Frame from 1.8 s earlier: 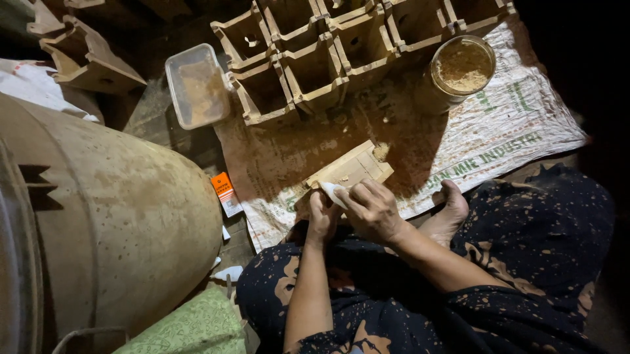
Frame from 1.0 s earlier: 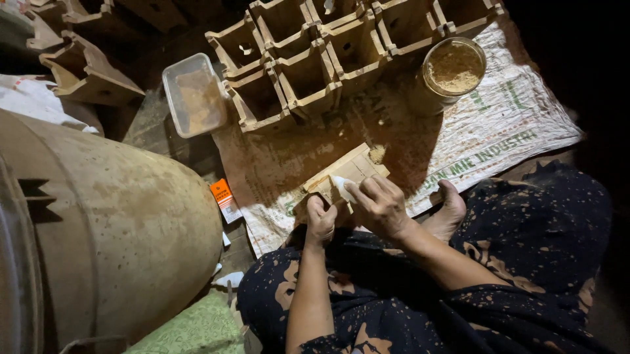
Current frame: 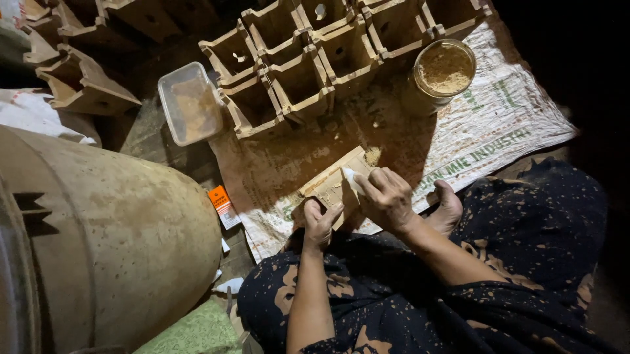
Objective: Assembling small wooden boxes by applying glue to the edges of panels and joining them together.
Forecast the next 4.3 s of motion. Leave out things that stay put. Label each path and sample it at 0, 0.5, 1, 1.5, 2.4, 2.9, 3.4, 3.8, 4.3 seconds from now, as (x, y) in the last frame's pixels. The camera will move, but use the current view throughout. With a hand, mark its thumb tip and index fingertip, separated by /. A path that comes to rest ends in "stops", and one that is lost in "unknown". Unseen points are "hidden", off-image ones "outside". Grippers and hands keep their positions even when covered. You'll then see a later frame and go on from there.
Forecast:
small white glue bottle: (353, 179) (361, 174) (369, 171) (375, 167) (380, 164) (376, 167) (346, 186) (358, 176) (446, 131)
right hand: (365, 189)/(355, 181) (371, 180)/(364, 178) (376, 175)/(371, 173) (379, 170)/(376, 169) (384, 169)/(381, 167) (383, 172)/(380, 172) (355, 196)/(348, 189) (371, 182)/(370, 178) (448, 139)/(448, 125)

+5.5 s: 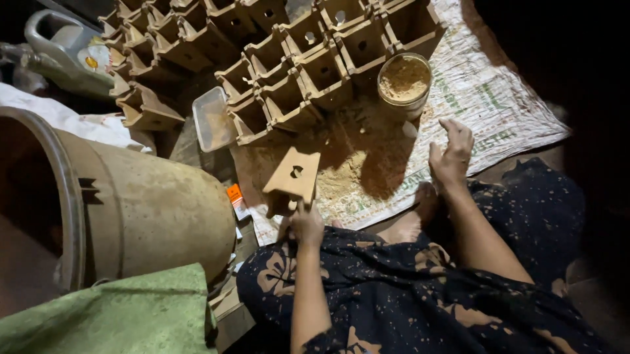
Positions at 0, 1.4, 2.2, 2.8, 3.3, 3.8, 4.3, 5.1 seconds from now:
small wooden box: (293, 179) (336, 186) (340, 197) (334, 186) (315, 177) (326, 177) (334, 178) (344, 180)
left hand: (315, 203)/(314, 206) (334, 231)/(321, 206) (309, 195)/(317, 190) (321, 196)/(319, 201) (299, 188)/(302, 183) (313, 190)/(312, 191) (323, 193)/(325, 192) (331, 199)/(331, 192)
right hand: (433, 147)/(440, 124) (363, 196)/(367, 184) (374, 175)/(364, 164) (373, 170)/(368, 154) (419, 91)/(436, 83) (417, 81)/(415, 88) (357, 174)/(356, 168) (351, 178)/(355, 169)

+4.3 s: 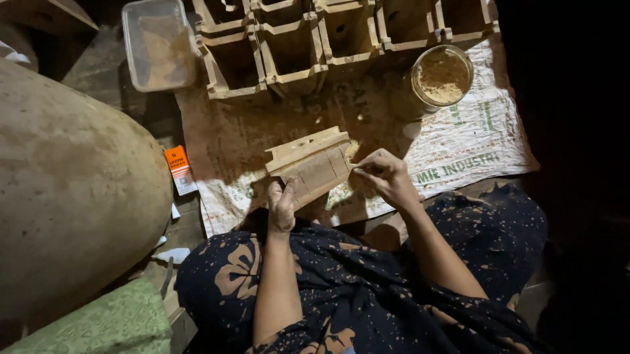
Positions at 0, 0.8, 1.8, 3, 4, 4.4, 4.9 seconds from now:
left hand: (295, 182)/(296, 181) (295, 186)/(294, 178) (291, 184)/(295, 182) (292, 185)/(292, 177) (295, 181)/(296, 178) (296, 181)/(298, 180) (289, 175)/(287, 166)
right hand: (356, 174)/(357, 168) (350, 178)/(354, 168) (352, 184)/(350, 165) (344, 189)/(344, 174) (349, 186)/(352, 167) (333, 200)/(334, 182) (446, 76)/(450, 77)

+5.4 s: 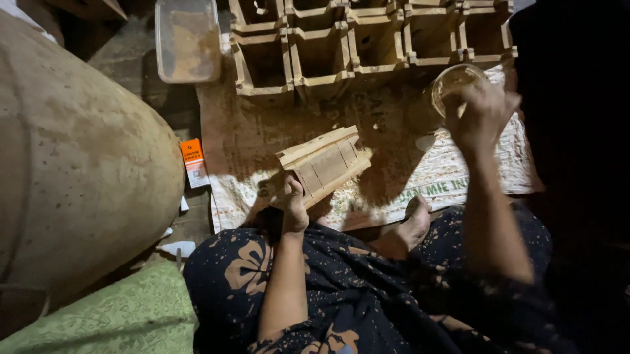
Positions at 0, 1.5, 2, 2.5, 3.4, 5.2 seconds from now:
left hand: (293, 186)/(290, 171) (299, 173)/(282, 168) (263, 190)/(289, 175) (276, 197)/(282, 181) (297, 200)/(291, 182) (285, 199)/(288, 188)
right hand: (445, 97)/(441, 105) (338, 202)/(327, 198) (450, 105)/(466, 104) (420, 127)/(423, 127) (328, 199)/(334, 171) (324, 200)/(333, 184)

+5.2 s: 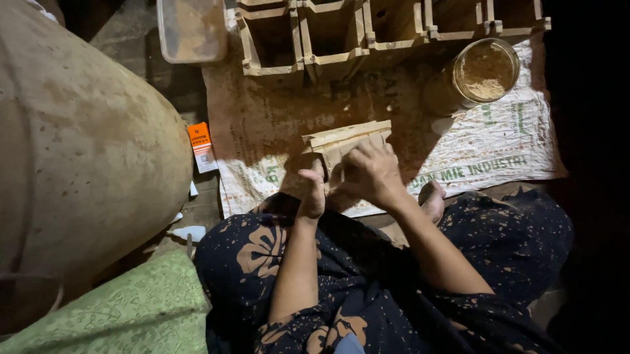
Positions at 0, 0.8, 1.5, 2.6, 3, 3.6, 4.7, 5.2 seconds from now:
left hand: (295, 182)/(298, 171) (310, 179)/(305, 173) (312, 169)/(320, 148) (301, 180)/(301, 165) (296, 185)/(300, 167) (296, 174)/(309, 165) (303, 176)/(311, 183) (305, 183)/(307, 169)
right hand: (336, 185)/(347, 168) (349, 174)/(356, 166) (363, 166)/(375, 158) (375, 168)/(390, 150) (368, 182)/(367, 168) (366, 181)/(358, 171) (333, 190)/(341, 152) (372, 143)/(374, 134)

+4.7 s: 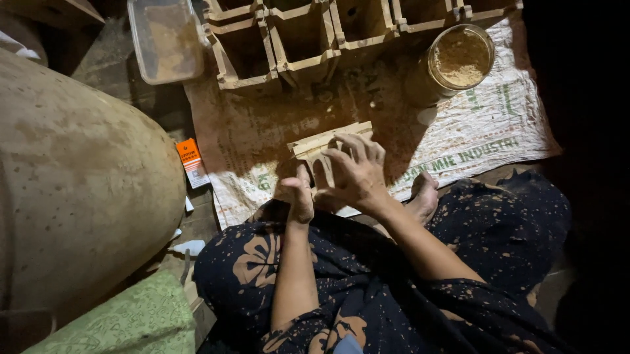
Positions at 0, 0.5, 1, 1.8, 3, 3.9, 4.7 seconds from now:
left hand: (294, 179)/(303, 185) (299, 185)/(299, 172) (286, 182)/(304, 162) (297, 171)/(311, 177) (302, 174)/(314, 181) (307, 183)/(310, 164) (301, 190)/(293, 181)
right hand: (321, 191)/(324, 153) (356, 140)/(356, 131) (456, 71)/(461, 83) (338, 187)/(345, 179) (349, 167)/(351, 162) (350, 160)/(352, 156) (353, 178)/(377, 148)

